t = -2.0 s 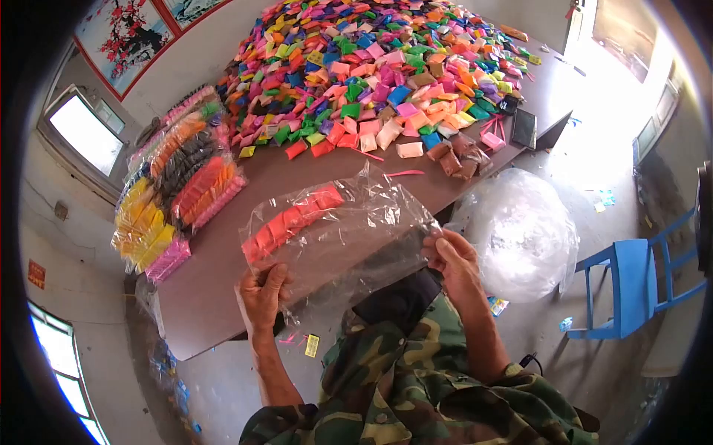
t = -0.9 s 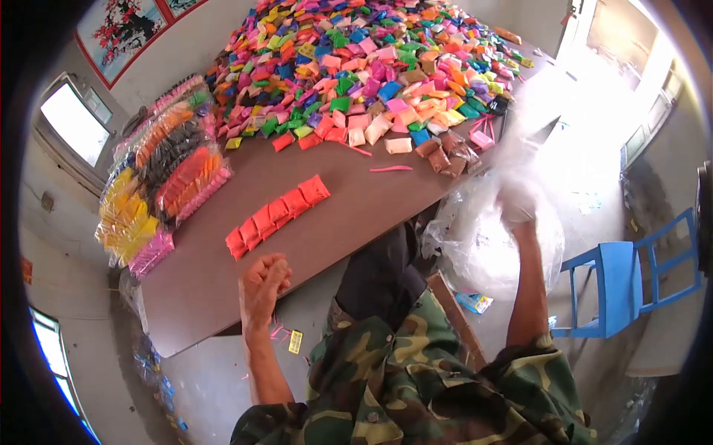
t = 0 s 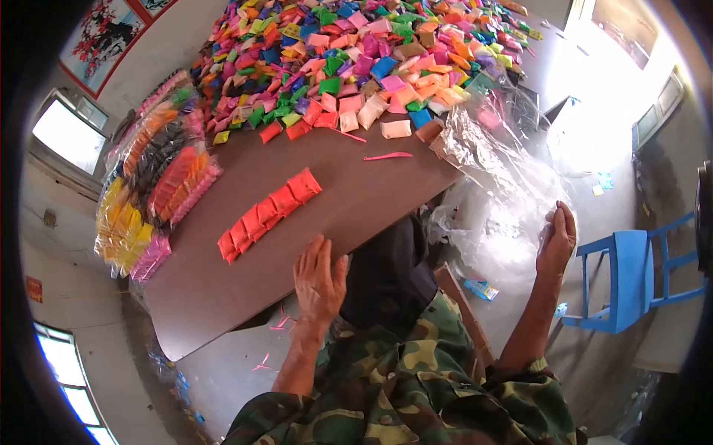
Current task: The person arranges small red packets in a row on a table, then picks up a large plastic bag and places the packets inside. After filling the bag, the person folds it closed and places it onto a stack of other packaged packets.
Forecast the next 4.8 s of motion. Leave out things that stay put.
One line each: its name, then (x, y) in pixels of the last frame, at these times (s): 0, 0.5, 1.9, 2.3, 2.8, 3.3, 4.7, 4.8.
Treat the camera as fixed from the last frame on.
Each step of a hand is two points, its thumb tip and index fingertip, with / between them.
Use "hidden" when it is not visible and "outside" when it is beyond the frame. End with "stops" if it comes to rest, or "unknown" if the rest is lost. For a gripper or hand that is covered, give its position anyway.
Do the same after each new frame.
clear plastic bag: (499, 156) (516, 158) (485, 140) (347, 257) (310, 291) (307, 303) stops
left hand: (344, 259)/(326, 240) (446, 263)/(441, 231) (398, 275)/(389, 252) (240, 270)/(272, 257) (238, 306)/(250, 302) (224, 316)/(240, 313) (203, 303)/(206, 301) (220, 317)/(210, 313)
right hand: (560, 210)/(559, 199) (566, 220)/(564, 211) (516, 205)/(513, 196) (435, 214)/(427, 211) (371, 240)/(365, 219) (360, 207)/(355, 210) (359, 244)/(355, 242) (358, 246)/(354, 246)

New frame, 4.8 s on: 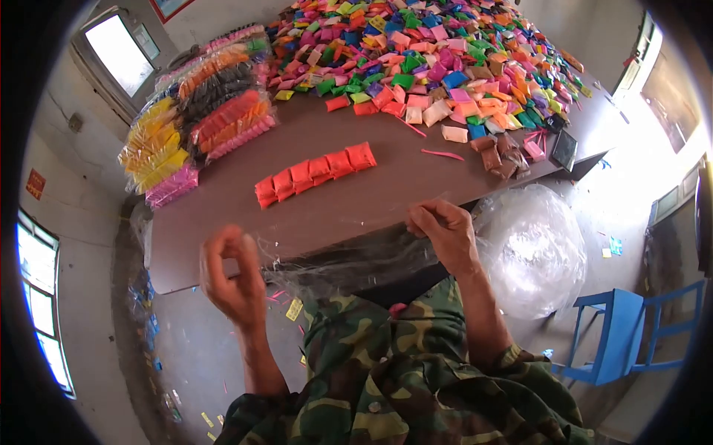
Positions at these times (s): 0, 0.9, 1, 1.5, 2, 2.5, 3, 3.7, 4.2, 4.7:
clear plastic bag: (345, 254) (334, 262) (334, 262) (348, 249) (449, 194) (479, 180) (471, 181) (401, 142) (418, 155) (397, 156)
small red packets: (361, 157) (361, 157) (361, 157) (361, 157) (361, 157) (364, 155) (375, 160) (417, 178) (429, 196) (433, 207)
left hand: (258, 238)/(248, 231) (395, 309)/(378, 283) (393, 307)/(376, 283) (382, 301)/(367, 269) (308, 189)/(303, 176) (356, 157)/(354, 141) (372, 166)/(368, 145) (421, 193)/(413, 166) (430, 208)/(422, 182) (440, 214)/(428, 196)
right hand: (414, 211)/(408, 212) (398, 228)/(395, 220) (398, 230)/(396, 221) (428, 219)/(424, 210) (546, 202)/(540, 195) (562, 213)/(555, 207) (540, 208)/(534, 202) (467, 181)/(471, 173) (445, 212)/(476, 178) (426, 235)/(445, 205)

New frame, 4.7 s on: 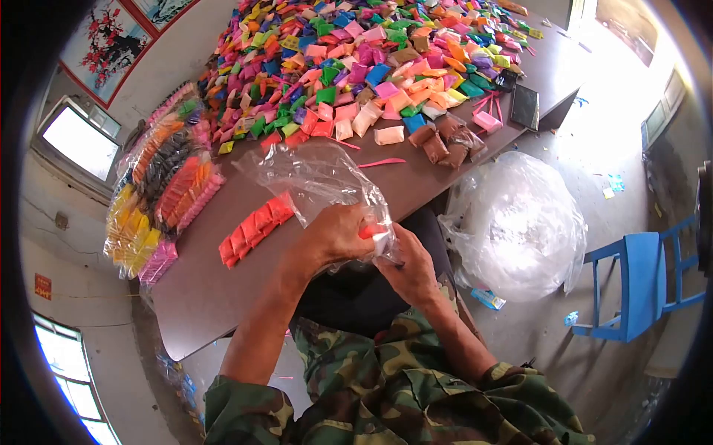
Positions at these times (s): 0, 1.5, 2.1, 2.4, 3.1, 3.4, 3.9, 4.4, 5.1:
clear plastic bag: (321, 189) (310, 174) (306, 177) (311, 179) (326, 174) (325, 174) (323, 176) (310, 174) (308, 175)
small red packets: (373, 231) (368, 208) (371, 209) (378, 215) (381, 202) (382, 202) (379, 207) (376, 210) (380, 214)
small red packets: (281, 207) (281, 207) (281, 207) (281, 207) (281, 207) (286, 205) (278, 218) (346, 197) (360, 205)
left hand: (380, 238)/(366, 220) (368, 207)/(363, 203) (364, 198)/(354, 205) (372, 206)/(366, 211) (253, 192)/(253, 193) (277, 207)/(275, 197) (282, 223)/(269, 207) (349, 207)/(333, 188) (361, 214)/(353, 200)
right hand: (376, 261)/(388, 223) (355, 225)/(374, 192) (355, 225)/(374, 190) (356, 228)/(374, 191) (365, 220)/(381, 189) (365, 221)/(380, 192) (362, 222)/(378, 192) (356, 227)/(375, 193) (356, 226)/(372, 195)

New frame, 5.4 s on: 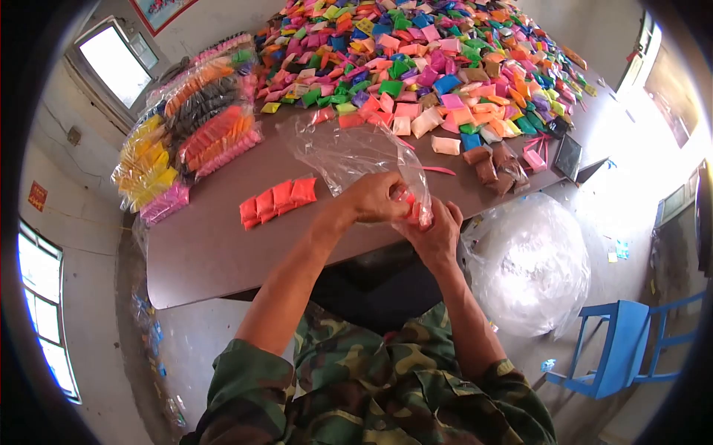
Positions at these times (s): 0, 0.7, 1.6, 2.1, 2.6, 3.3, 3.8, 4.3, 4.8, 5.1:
small red packets: (304, 190) (304, 190) (317, 195) (368, 165) (386, 198) (384, 201) (384, 193) (385, 198) (387, 200) (391, 204)
left hand: (406, 211)/(402, 188) (394, 179)/(385, 171) (316, 202)/(311, 183) (374, 176)/(357, 147) (384, 192)/(383, 163) (371, 187)/(388, 178) (378, 190)/(389, 179) (370, 187)/(378, 178) (387, 176)/(387, 172) (390, 182)/(386, 181)

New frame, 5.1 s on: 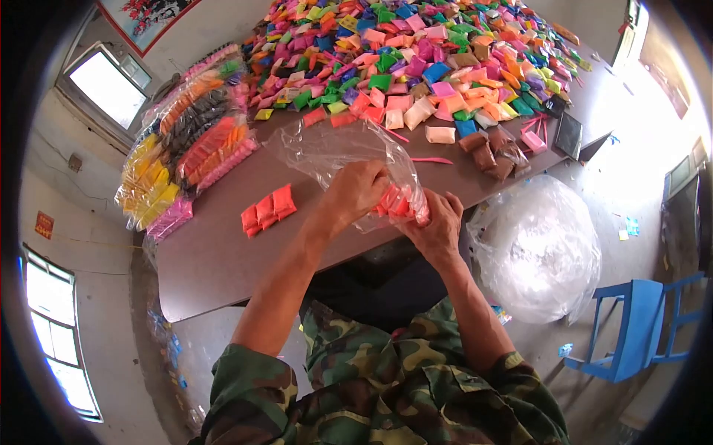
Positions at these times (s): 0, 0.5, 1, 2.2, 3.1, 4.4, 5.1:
small red packets: (402, 204) (400, 202) (399, 200) (391, 209) stops
small red packets: (387, 200) (381, 199) (373, 195) (377, 207) (369, 198) stops
small red packets: (283, 201) (283, 201) (283, 201) (283, 201) (284, 202) (299, 185) (351, 174)
left hand: (384, 177)/(380, 177) (377, 170)/(371, 168) (358, 181)/(350, 180) (371, 177)/(363, 179) (274, 192)/(271, 191) (296, 182)/(286, 171) (358, 174)/(343, 163)

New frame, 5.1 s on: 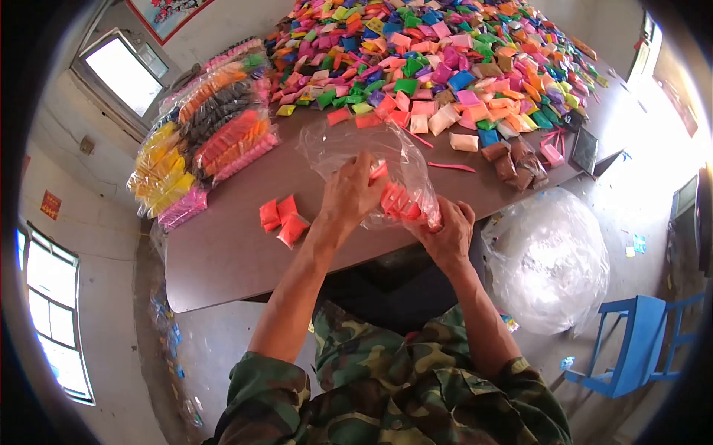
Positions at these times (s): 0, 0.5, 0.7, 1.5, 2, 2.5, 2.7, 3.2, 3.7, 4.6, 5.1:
small red packets: (378, 175) (381, 184) (381, 187) stops
left hand: (385, 175)/(370, 163) (380, 189)/(380, 163) (372, 187)/(378, 165) (377, 191)/(371, 176) (382, 194)/(371, 176) (363, 177)/(353, 160) (300, 191)/(293, 186) (300, 229)/(288, 221) (285, 207)/(282, 200) (295, 221)/(288, 213) (297, 215)/(292, 206)

